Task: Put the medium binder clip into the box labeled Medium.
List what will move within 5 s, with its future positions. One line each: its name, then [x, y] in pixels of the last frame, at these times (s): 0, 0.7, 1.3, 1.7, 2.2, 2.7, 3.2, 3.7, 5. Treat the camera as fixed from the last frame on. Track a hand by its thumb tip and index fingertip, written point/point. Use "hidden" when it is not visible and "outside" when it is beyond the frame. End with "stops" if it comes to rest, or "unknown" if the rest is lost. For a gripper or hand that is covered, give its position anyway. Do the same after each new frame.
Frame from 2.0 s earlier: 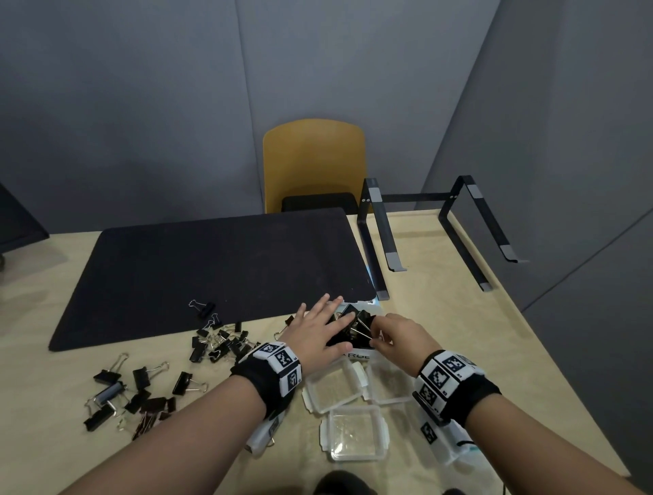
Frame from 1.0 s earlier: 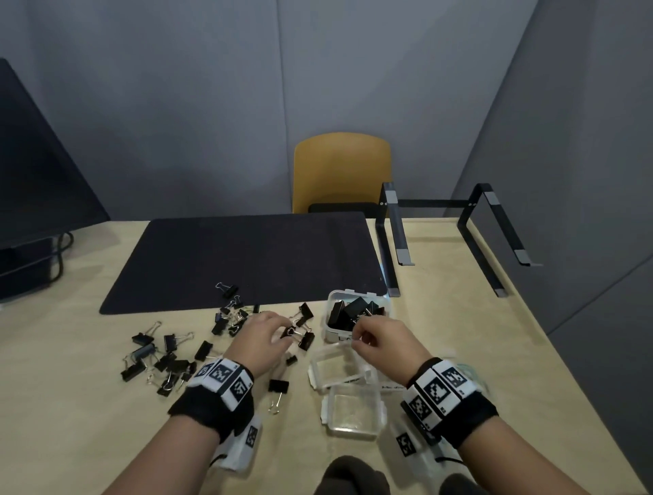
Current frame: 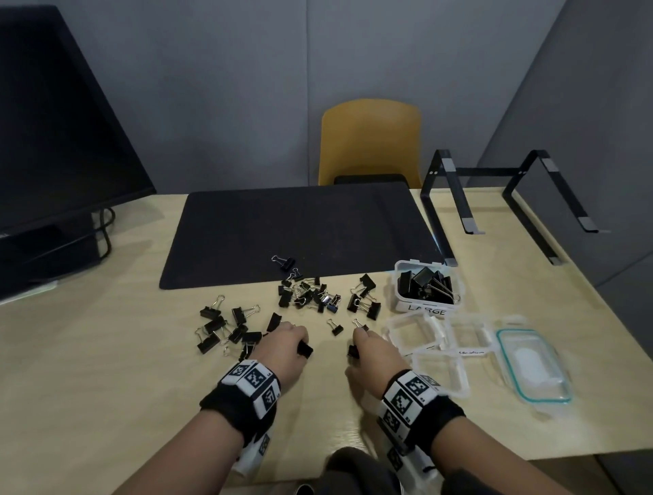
black medium binder clip: [353, 351] [425, 313] [410, 325] stops
black medium binder clip: [304, 349] [364, 327] [390, 313] [396, 320] [396, 326] [397, 332] stops
black medium binder clip: [354, 303] [354, 303] [354, 303] [354, 303] [354, 303] [354, 303] [354, 303] [354, 303] [373, 302]
black medium binder clip: [373, 309] [373, 309] [373, 309] [373, 309] [373, 309] [373, 309] hidden hidden [397, 303]
left hand: [304, 350]/[308, 342] [355, 328]/[357, 325] [393, 311]/[391, 308] [410, 318]/[402, 309] [405, 311]/[405, 302] [379, 319]/[372, 299] [328, 323]/[328, 310] [331, 312]/[335, 300] [372, 323]/[375, 288]
right hand: [349, 362]/[353, 341] [423, 314]/[418, 309] [432, 324]/[422, 315] [432, 322]/[421, 312] [431, 323]/[419, 313] [424, 319]/[418, 309] [375, 310]/[373, 307] [373, 326]/[366, 307] [397, 305]/[396, 297]

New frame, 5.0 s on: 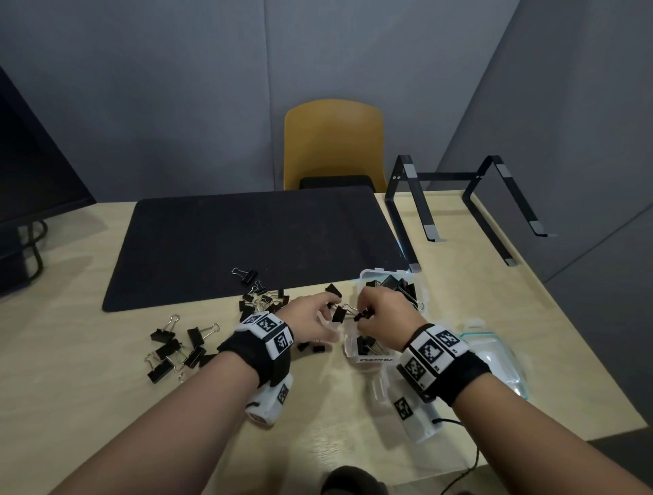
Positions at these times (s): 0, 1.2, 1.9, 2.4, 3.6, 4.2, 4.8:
black medium binder clip: [339, 314] [361, 317] [353, 312] [348, 314] [366, 350] stops
black medium binder clip: [362, 315] [394, 314] [404, 319] [384, 333] hidden hidden hidden
left hand: [338, 337]/[341, 300] [364, 327]/[367, 314] [356, 325]/[358, 304] [351, 323]/[351, 302] [370, 330]/[351, 315] [329, 294]/[330, 277] [331, 293]/[332, 286]
right hand: [362, 318]/[361, 310] [397, 323]/[398, 310] [407, 326]/[405, 313] [406, 334]/[385, 326] [389, 333]/[378, 326] [390, 329]/[385, 327] [388, 330]/[385, 325]

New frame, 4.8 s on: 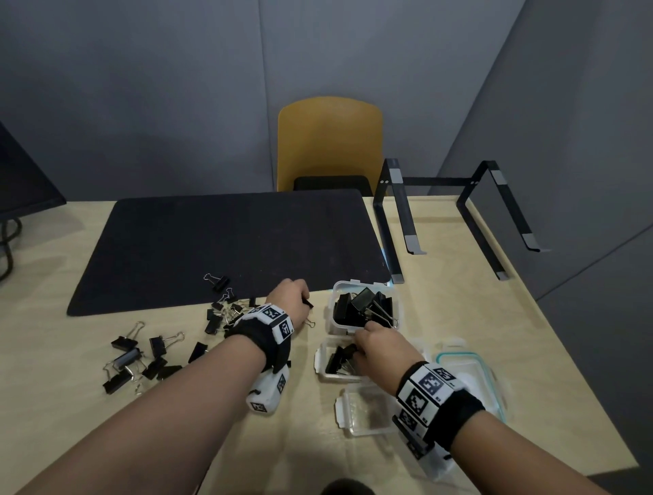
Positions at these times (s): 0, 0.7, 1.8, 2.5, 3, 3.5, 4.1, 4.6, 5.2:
black medium binder clip: [307, 304] [321, 330] [334, 361] hidden hidden hidden hidden hidden hidden
left hand: [305, 304]/[306, 296] [322, 329]/[322, 333] [334, 342]/[332, 339] [328, 345]/[330, 338] [329, 343]/[333, 336] [333, 352]/[333, 351] [311, 354]/[314, 340] [205, 356]/[218, 330] [207, 356]/[207, 332]
right hand: [357, 348]/[357, 342] [365, 350]/[353, 340] [355, 352]/[357, 346] [361, 344]/[361, 337] [354, 355]/[361, 347] [345, 363]/[350, 367] [341, 354]/[339, 347] [263, 356]/[261, 352] [231, 330]/[233, 323]

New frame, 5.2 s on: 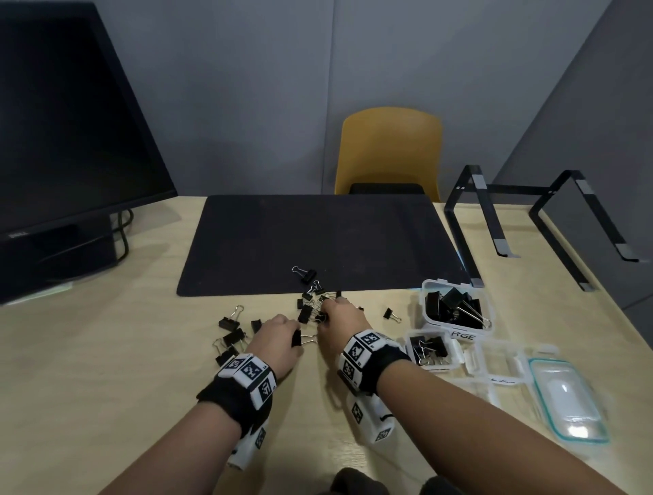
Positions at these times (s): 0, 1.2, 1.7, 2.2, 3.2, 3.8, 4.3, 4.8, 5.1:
black medium binder clip: [297, 338] [312, 340] [372, 339] [396, 342] [424, 353] hidden hidden hidden hidden
black medium binder clip: [322, 317] [350, 318] [438, 339] [444, 351] hidden hidden hidden hidden hidden
black medium binder clip: [305, 313] [305, 313] [305, 313] [305, 313] [305, 313] [305, 313] [298, 318] [331, 346] [344, 361]
black medium binder clip: [256, 326] [256, 326] [256, 326] [256, 326] [256, 326] [258, 328] [270, 326] [295, 323] [316, 326]
left hand: [302, 341]/[299, 320] [324, 342]/[315, 319] [382, 344]/[376, 319] [407, 347]/[398, 323] [393, 339]/[392, 325] [262, 334]/[258, 317] [269, 331]/[266, 320] [300, 323]/[300, 313] [321, 326]/[322, 318]
right hand: [325, 319]/[325, 313] [345, 321]/[345, 311] [431, 344]/[430, 335] [451, 345]/[438, 336] [429, 340]/[419, 329] [329, 344]/[318, 328] [306, 327]/[300, 314] [336, 343]/[335, 337] [355, 366]/[352, 350]

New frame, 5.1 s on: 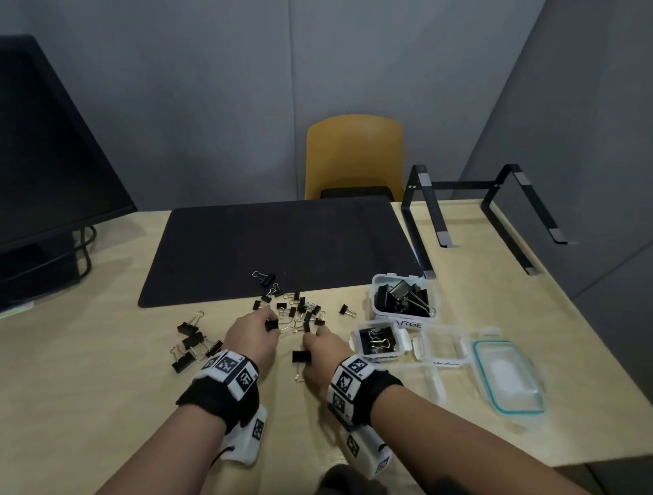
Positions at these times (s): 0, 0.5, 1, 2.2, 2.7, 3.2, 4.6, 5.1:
black medium binder clip: [301, 357] [300, 373] [389, 331] [448, 345] stops
black medium binder clip: [271, 326] [264, 335] [332, 326] [443, 334] [435, 347] stops
black medium binder clip: hidden hidden [234, 356] [234, 356] [234, 356] hidden [252, 343] [296, 326]
black medium binder clip: [194, 340] [194, 340] [194, 340] [194, 340] [194, 340] [194, 340] [214, 332] [221, 332]
left hand: [275, 325]/[277, 317] [270, 337]/[271, 330] [342, 329]/[338, 319] [449, 333]/[443, 320] [407, 329]/[406, 323] [257, 349]/[261, 340] [211, 334]/[208, 329] [221, 335]/[215, 333]
right hand: [310, 361]/[308, 346] [315, 371]/[306, 360] [386, 338]/[379, 321] [466, 346]/[461, 327] [457, 336]/[453, 319] [333, 351]/[327, 341] [255, 337]/[258, 336] [301, 325]/[303, 322]

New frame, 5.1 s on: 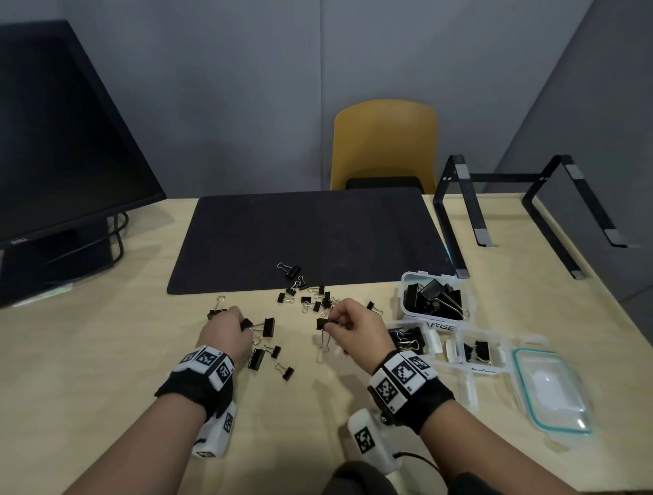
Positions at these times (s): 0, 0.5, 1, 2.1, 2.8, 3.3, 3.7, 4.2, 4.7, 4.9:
black medium binder clip: [322, 324] [413, 318] [500, 337] hidden hidden hidden hidden hidden hidden hidden
black medium binder clip: [246, 324] [301, 315] [395, 316] [484, 348] hidden hidden hidden hidden hidden hidden
black medium binder clip: [268, 327] [268, 327] [268, 327] [268, 327] [268, 327] [268, 327] [274, 324] [292, 320] [391, 317] [441, 323]
black medium binder clip: [256, 358] [256, 358] [256, 358] [256, 358] [256, 358] [259, 357] [262, 345] [268, 331] [355, 330] [387, 327]
left hand: [246, 326]/[241, 324] [299, 320]/[305, 307] [389, 319]/[401, 311] [474, 341]/[473, 342] [358, 340]/[360, 330] [250, 367]/[261, 338] [265, 353]/[263, 339] [271, 339]/[271, 323] [358, 342]/[356, 322] [389, 338]/[392, 319]
right hand: [327, 323]/[330, 320] [417, 320]/[422, 323] [507, 336]/[506, 339] [500, 354]/[496, 347] [419, 348]/[414, 343] [314, 346]/[308, 336] [284, 326]/[276, 309] [289, 322]/[287, 312] [385, 321]/[383, 308] [435, 331]/[431, 316]

